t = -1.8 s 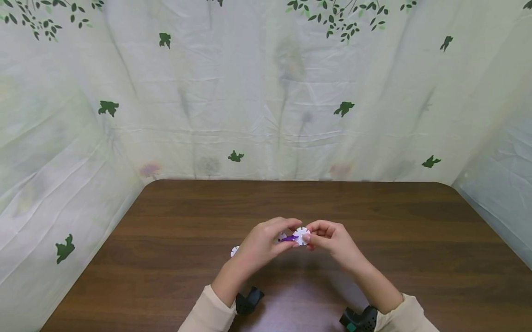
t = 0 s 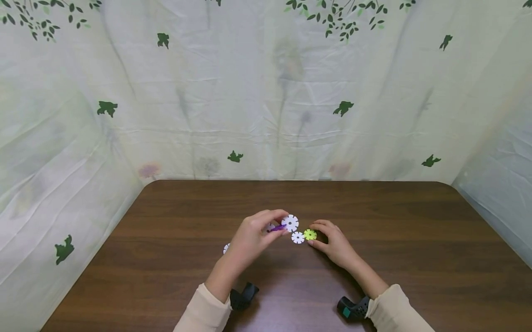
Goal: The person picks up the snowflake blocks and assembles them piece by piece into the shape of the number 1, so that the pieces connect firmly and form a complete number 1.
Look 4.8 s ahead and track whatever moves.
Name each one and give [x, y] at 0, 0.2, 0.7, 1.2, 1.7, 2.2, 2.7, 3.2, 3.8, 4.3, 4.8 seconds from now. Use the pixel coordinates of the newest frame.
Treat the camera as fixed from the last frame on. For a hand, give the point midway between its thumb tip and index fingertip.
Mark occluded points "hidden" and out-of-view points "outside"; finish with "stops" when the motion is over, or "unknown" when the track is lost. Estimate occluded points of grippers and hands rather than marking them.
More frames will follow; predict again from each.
multicolored snowflake block chain: [278, 228] [279, 228] [279, 228] [279, 229] [282, 232] [283, 233] [283, 234] [283, 235] [278, 237] [275, 237] [267, 231]
white snowflake block: [290, 223] [290, 223] [290, 223] [291, 224] [293, 227] [295, 229] [295, 231] [295, 232] [289, 238] [284, 238] [276, 231]
yellow-green snowflake block: [310, 235] [311, 238] [314, 232] [315, 224] [311, 224] [309, 227] [307, 229] [306, 229] [300, 234] [294, 236] [286, 228]
left hand: [281, 225] [280, 225] [280, 225] [281, 227] [284, 229] [287, 232] [287, 234] [288, 234] [288, 235] [288, 236] [281, 229]
right hand: [301, 234] [302, 237] [305, 229] [309, 223] [308, 224] [304, 228] [303, 231] [304, 229] [298, 233] [294, 233] [298, 230]

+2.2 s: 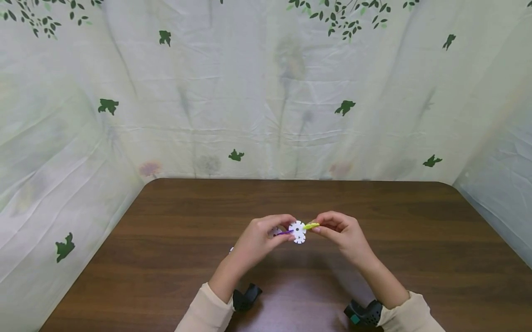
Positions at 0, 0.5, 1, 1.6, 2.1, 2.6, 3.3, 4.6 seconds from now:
multicolored snowflake block chain: [284, 232] [284, 233] [285, 234] [279, 236] [276, 236] [269, 230] [264, 228] [264, 226]
white snowflake block: [297, 229] [297, 231] [296, 231] [290, 237] [285, 237] [277, 230] [274, 227] [273, 225]
yellow-green snowflake block: [312, 226] [309, 228] [309, 228] [302, 233] [297, 234] [288, 226] [285, 222] [285, 219]
white snowflake block: [299, 239] [299, 239] [299, 239] [299, 239] [299, 239] [299, 239] [299, 239] [311, 217]
left hand: [288, 231] [288, 233] [289, 234] [290, 234] [290, 235] [282, 228] [278, 224] [276, 221]
right hand: [306, 227] [305, 231] [305, 229] [299, 233] [295, 232] [299, 230] [293, 235] [305, 216]

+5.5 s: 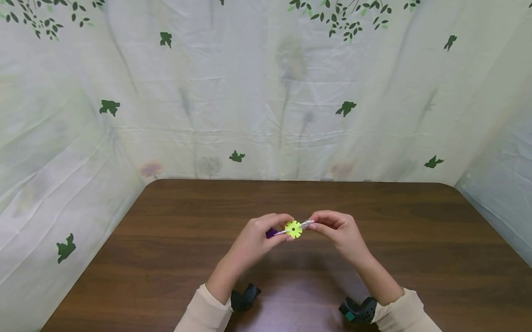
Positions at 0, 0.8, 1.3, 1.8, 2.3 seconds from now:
multicolored snowflake block chain: [272, 233] [272, 234] [273, 234] [282, 238] [310, 254]
white snowflake block: [281, 232] [281, 233] [283, 233] [292, 231] [311, 237]
yellow-green snowflake block: [293, 230] [293, 231] [294, 231] [303, 225] [314, 226]
white snowflake block: [307, 223] [306, 224] [306, 224] [313, 216] [316, 212]
left hand: [287, 231] [287, 232] [288, 233] [289, 227] [302, 238]
right hand: [302, 224] [299, 227] [298, 227] [306, 215] [310, 209]

